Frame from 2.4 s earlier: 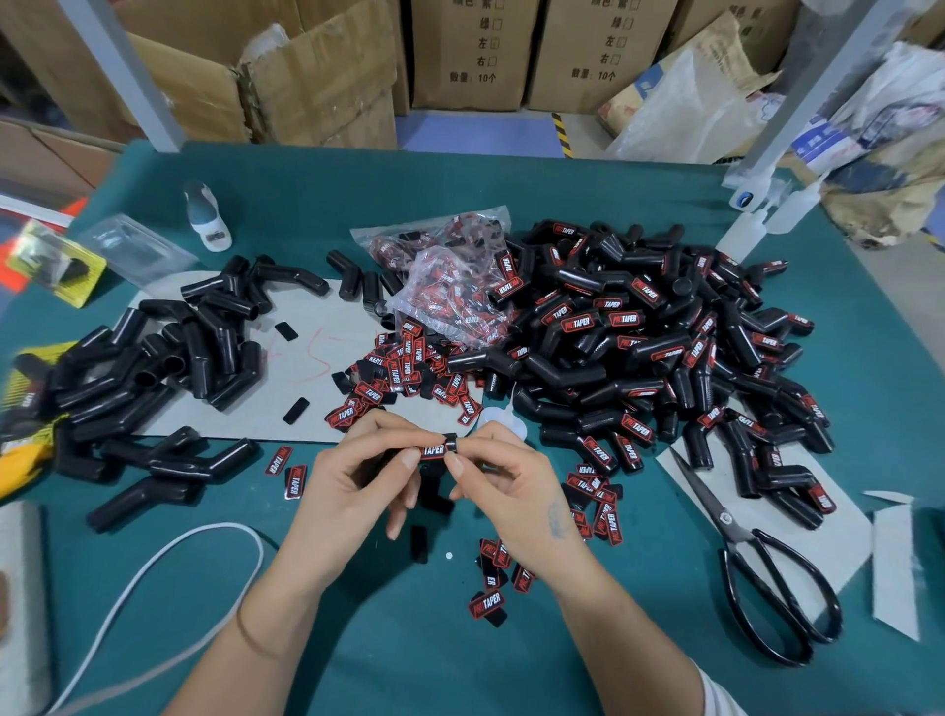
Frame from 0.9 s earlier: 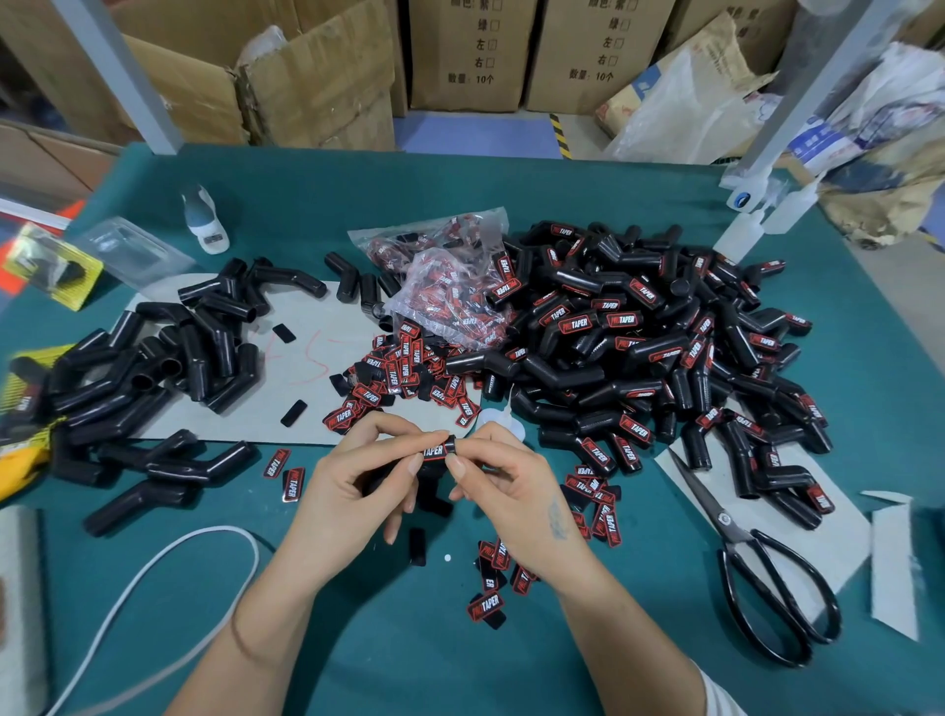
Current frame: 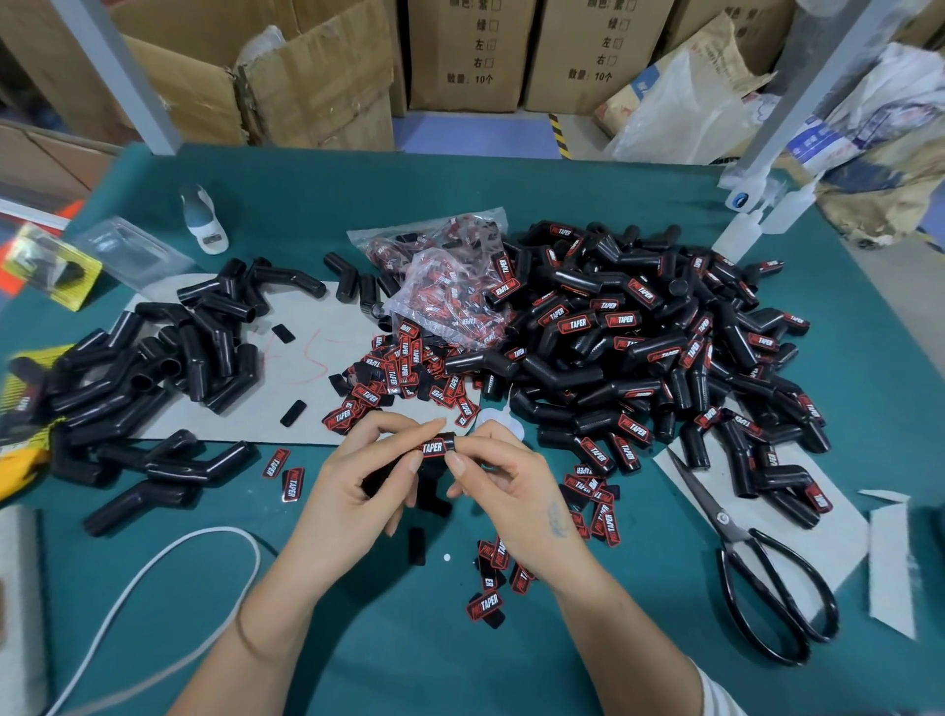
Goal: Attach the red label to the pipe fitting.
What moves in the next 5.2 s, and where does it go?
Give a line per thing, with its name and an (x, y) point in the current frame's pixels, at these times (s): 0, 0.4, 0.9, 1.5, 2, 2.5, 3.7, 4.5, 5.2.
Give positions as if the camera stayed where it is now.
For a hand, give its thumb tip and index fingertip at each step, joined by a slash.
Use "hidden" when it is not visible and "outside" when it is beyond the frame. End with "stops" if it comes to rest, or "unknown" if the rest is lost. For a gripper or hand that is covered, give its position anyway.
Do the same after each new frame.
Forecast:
left hand: (417, 449)/(440, 418) (426, 459)/(422, 404) (424, 459)/(418, 415) (421, 455)/(418, 410) (423, 456)/(419, 412) (423, 460)/(417, 416) (418, 461)/(416, 413) (414, 452)/(409, 425) (431, 465)/(430, 437)
right hand: (451, 454)/(433, 450) (435, 462)/(426, 454) (444, 451)/(432, 457) (434, 467)/(418, 449) (437, 467)/(420, 456) (439, 467)/(418, 446) (437, 467)/(432, 467) (452, 452)/(420, 444) (454, 443)/(434, 466)

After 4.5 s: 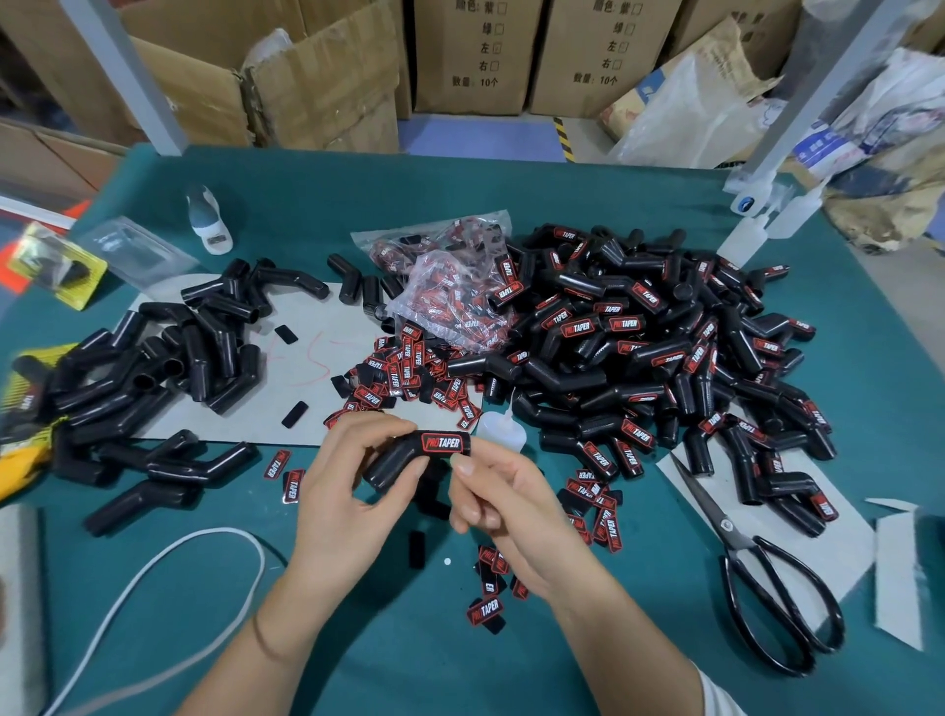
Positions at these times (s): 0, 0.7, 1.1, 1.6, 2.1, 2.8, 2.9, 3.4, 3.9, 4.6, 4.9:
black elbow pipe fitting with red label: (413, 447) (417, 464) (412, 452) (430, 472) (429, 471) (430, 469) (430, 469) (429, 462) (424, 463) stops
left hand: (415, 455)/(411, 427) (432, 469)/(431, 440) (421, 463)/(414, 429) (435, 469)/(437, 444) (431, 469)/(445, 445) (433, 466)/(444, 443) (434, 467)/(445, 442) (429, 466)/(446, 443) (427, 461)/(441, 444) stops
right hand: (453, 455)/(421, 447) (455, 447)/(435, 469) (449, 455)/(426, 457) (439, 463)/(431, 460) (439, 464)/(443, 471) (441, 460)/(446, 461) (442, 461)/(446, 465) (444, 467)/(434, 449) (442, 469)/(428, 448) stops

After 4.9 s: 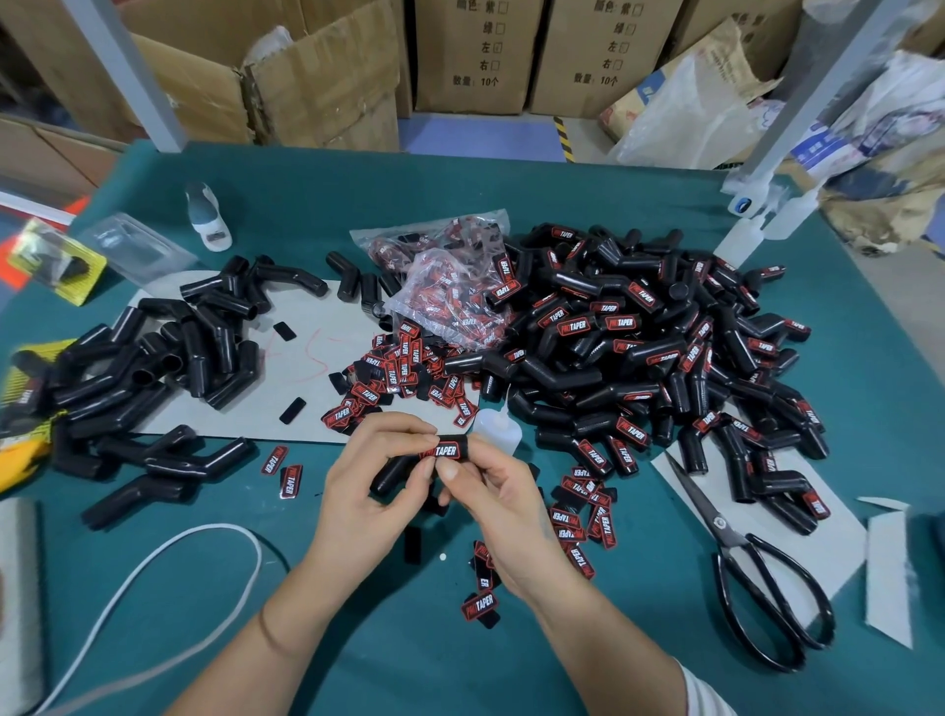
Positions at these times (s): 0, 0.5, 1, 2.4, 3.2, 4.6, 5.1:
left hand: (429, 454)/(433, 441) (426, 457)/(432, 443) (431, 468)/(417, 431) (427, 470)/(405, 413) (426, 466)/(401, 412) (414, 455)/(419, 441) (416, 454)/(420, 437)
right hand: (442, 462)/(423, 450) (441, 462)/(423, 453) (435, 465)/(421, 439) (430, 461)/(425, 445) (442, 457)/(425, 442) (445, 458)/(430, 476) (448, 455)/(441, 483)

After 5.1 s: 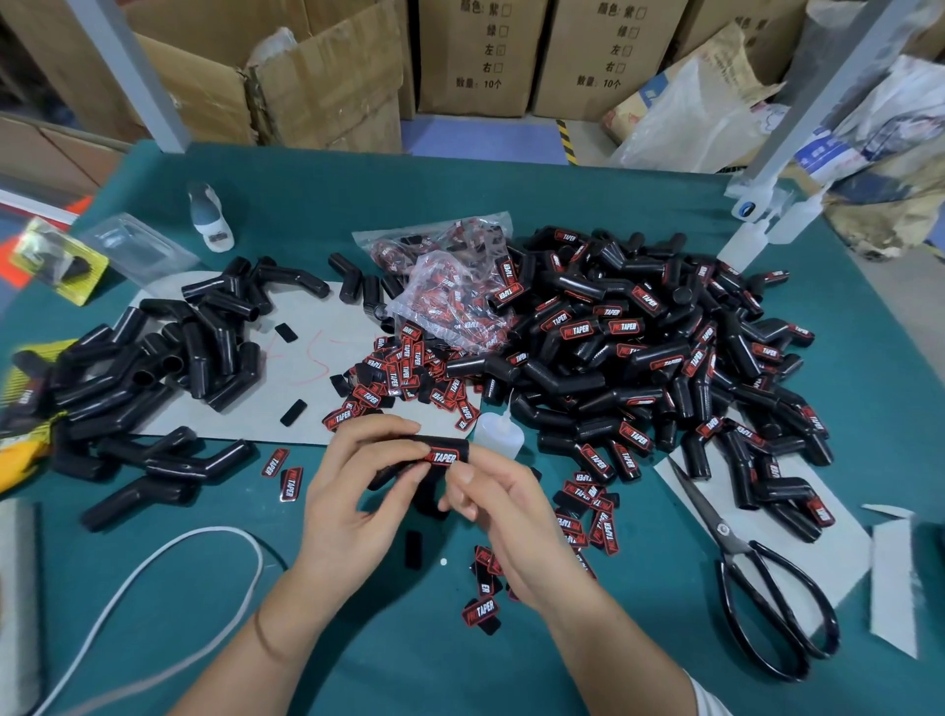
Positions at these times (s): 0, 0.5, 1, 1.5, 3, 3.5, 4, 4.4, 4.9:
right hand: (450, 459)/(442, 487) (459, 453)/(439, 472) (453, 467)/(437, 464) (453, 467)/(437, 464) (459, 469)/(437, 465) (458, 471)/(434, 457) (453, 466)/(431, 453) (448, 459)/(422, 457) (456, 447)/(437, 448)

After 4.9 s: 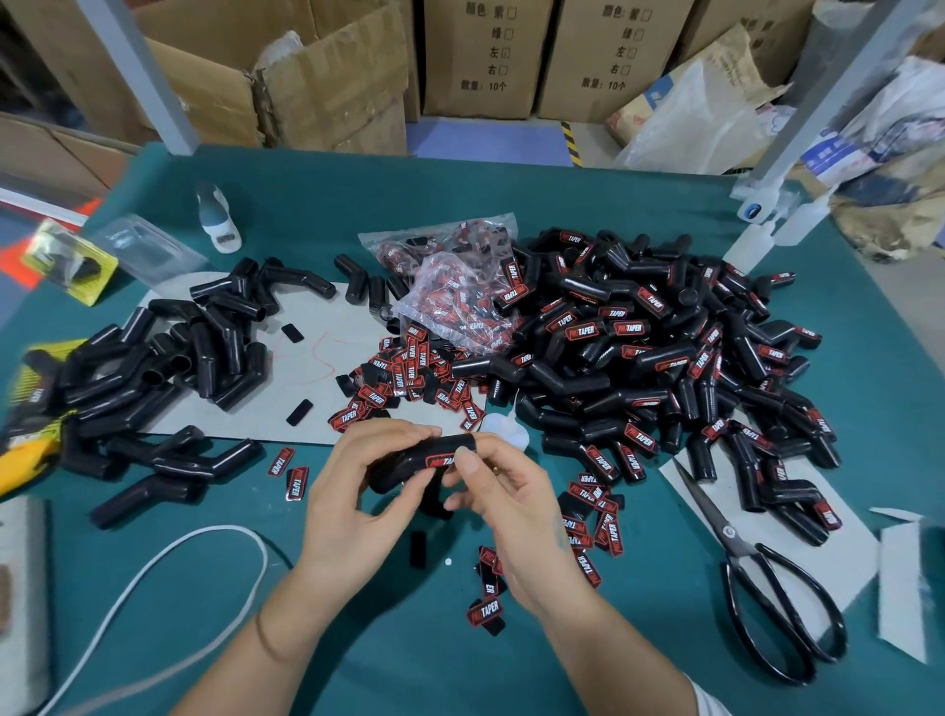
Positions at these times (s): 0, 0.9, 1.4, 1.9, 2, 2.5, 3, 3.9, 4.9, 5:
black elbow pipe fitting with red label: (418, 456) (419, 457) (420, 458) (387, 429) (390, 433) (417, 451) (420, 458) (430, 468) stops
left hand: (427, 466)/(420, 427) (431, 460)/(437, 436) (424, 457)/(433, 441) (394, 429)/(395, 418) (394, 434)/(399, 420) (410, 452)/(421, 435) (422, 457)/(431, 434) (433, 469)/(430, 445) (428, 471)/(426, 427) (427, 477)/(427, 421)
right hand: (462, 447)/(442, 448) (466, 434)/(431, 442) (464, 449)/(441, 463) (492, 444)/(458, 430) (513, 442)/(480, 428) (454, 462)/(454, 433) (455, 461)/(451, 449) (446, 473)/(451, 449) (440, 477)/(446, 464) (443, 470)/(447, 464)

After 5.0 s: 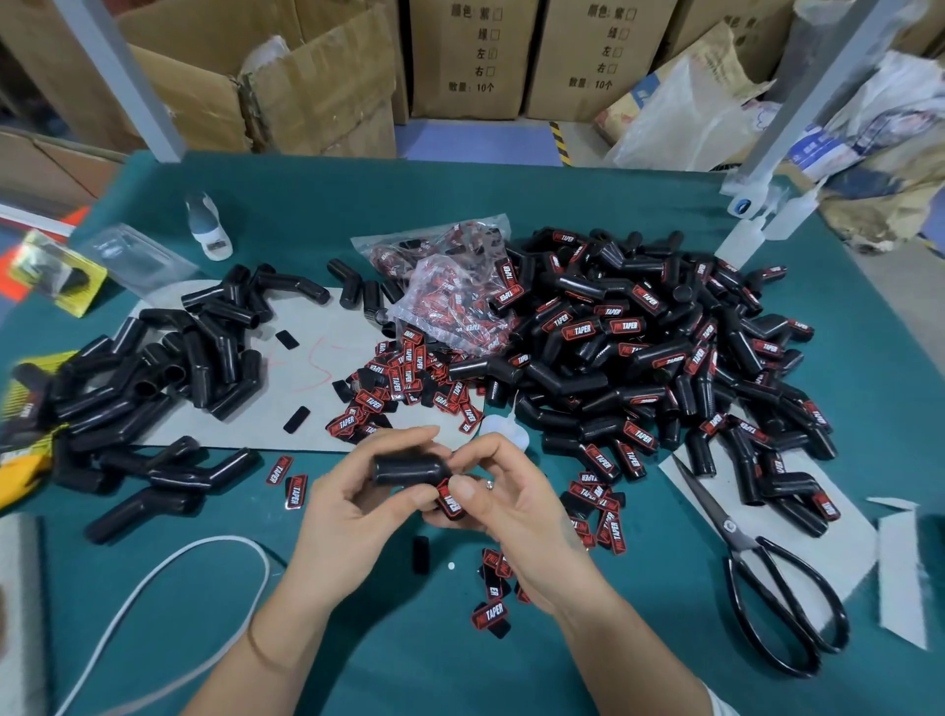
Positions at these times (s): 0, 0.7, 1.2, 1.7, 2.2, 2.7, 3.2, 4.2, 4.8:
left hand: (429, 481)/(428, 425) (440, 473)/(419, 406) (439, 484)/(426, 411) (442, 481)/(429, 411) (430, 466)/(415, 403) (426, 465)/(411, 403) (424, 463)/(408, 395) (409, 468)/(414, 400) (426, 468)/(425, 430)
right hand: (445, 474)/(449, 467) (446, 477)/(454, 477) (446, 472)/(459, 483) (444, 470)/(457, 481) (442, 488)/(447, 473) (436, 496)/(446, 472) (444, 477)/(439, 465) (433, 497)/(433, 479) (440, 485)/(443, 455)

